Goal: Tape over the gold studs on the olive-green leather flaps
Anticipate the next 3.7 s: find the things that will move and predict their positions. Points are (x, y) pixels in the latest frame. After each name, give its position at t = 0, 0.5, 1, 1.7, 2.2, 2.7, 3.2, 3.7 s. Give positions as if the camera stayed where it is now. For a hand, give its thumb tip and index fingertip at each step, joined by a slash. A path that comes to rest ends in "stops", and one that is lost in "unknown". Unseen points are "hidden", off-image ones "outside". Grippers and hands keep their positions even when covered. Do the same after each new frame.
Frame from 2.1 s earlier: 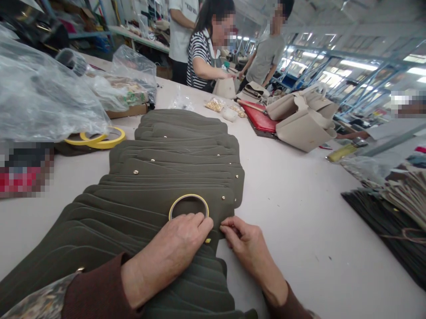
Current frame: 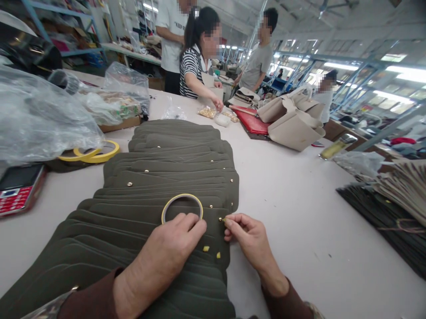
yellow tape roll: (182, 213) (182, 214) (174, 200) (183, 213) (181, 215) (179, 216) (177, 217) (177, 219)
left hand: (196, 232)/(202, 236) (190, 233)/(198, 235) (189, 216)/(193, 217) (195, 232)/(208, 214) unknown
right hand: (225, 219)/(224, 222) (220, 218)/(218, 222) (221, 219)/(218, 221) (221, 230)/(215, 223) (211, 223)/(208, 229) (208, 212)/(204, 213) (209, 202)/(209, 203) (213, 230)/(212, 236)

